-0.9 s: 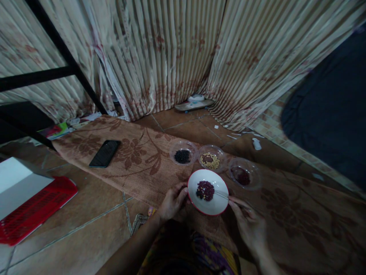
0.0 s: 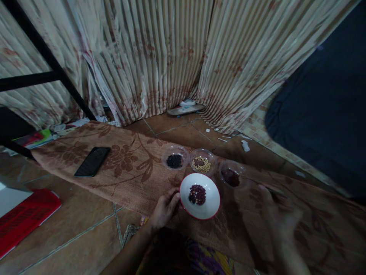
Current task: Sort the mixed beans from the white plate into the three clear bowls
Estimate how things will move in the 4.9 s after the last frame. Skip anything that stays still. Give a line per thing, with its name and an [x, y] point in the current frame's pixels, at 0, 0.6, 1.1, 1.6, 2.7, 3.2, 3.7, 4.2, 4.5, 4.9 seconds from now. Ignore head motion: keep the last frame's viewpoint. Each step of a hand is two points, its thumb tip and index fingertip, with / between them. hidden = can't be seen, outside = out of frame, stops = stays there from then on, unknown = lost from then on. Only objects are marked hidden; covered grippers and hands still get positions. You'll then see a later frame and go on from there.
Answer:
metal chopsticks: [263, 190] [229, 203] [224, 202] [223, 202] [243, 198] [224, 204] stops
right hand: [260, 188]/[261, 187] [230, 206]/[230, 203] [224, 205]/[223, 203] [223, 204]/[221, 203] [240, 199]/[240, 197] [224, 205]/[222, 204] stops

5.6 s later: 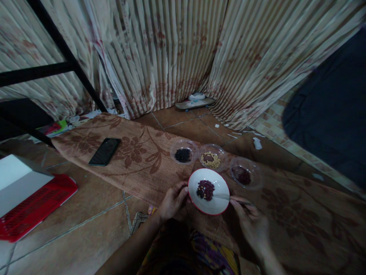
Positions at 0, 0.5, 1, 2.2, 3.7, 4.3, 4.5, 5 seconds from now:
metal chopsticks: [232, 199] [279, 188] [262, 194] [231, 199] [232, 199] [231, 198] [243, 195] [276, 187]
right hand: [233, 201]/[230, 199] [274, 186]/[274, 186] [259, 194]/[258, 192] [232, 201]/[229, 199] [232, 201]/[230, 199] [232, 200]/[231, 199] [246, 197]/[245, 196] [275, 187]/[276, 187]

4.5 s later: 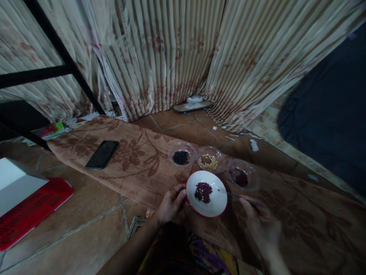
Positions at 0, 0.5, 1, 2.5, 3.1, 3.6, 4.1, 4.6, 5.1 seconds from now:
metal chopsticks: [240, 197] [272, 188] [234, 198] [233, 196] [229, 195] [229, 194] [228, 196] [270, 190] [229, 195]
right hand: [243, 199]/[243, 198] [271, 189]/[272, 188] [234, 201]/[233, 197] [233, 198]/[231, 196] [229, 197]/[228, 195] [230, 197]/[228, 195] [229, 198]/[227, 196] [264, 188]/[264, 188] [230, 197]/[227, 195]

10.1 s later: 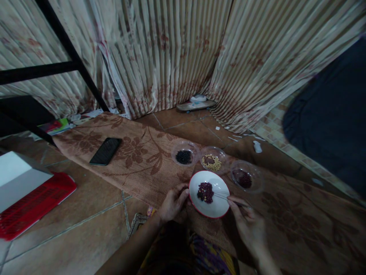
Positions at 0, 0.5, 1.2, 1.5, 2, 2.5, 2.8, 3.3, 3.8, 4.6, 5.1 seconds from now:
metal chopsticks: [229, 199] [229, 199] [231, 199] [249, 197] [270, 191] [234, 201] [232, 200] stops
right hand: [230, 202]/[228, 200] [229, 202]/[227, 199] [231, 201]/[229, 199] [247, 196]/[246, 196] [268, 191]/[267, 191] [234, 204]/[231, 200] stops

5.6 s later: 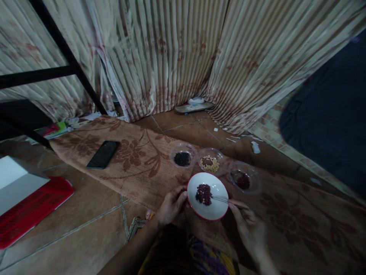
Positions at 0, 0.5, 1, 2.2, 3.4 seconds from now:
metal chopsticks: [230, 202] [259, 198] [239, 197] [229, 199] [230, 206]
right hand: [231, 205]/[229, 204] [255, 198]/[254, 197] [243, 200]/[240, 197] [231, 202]/[229, 201] [231, 209]/[229, 207]

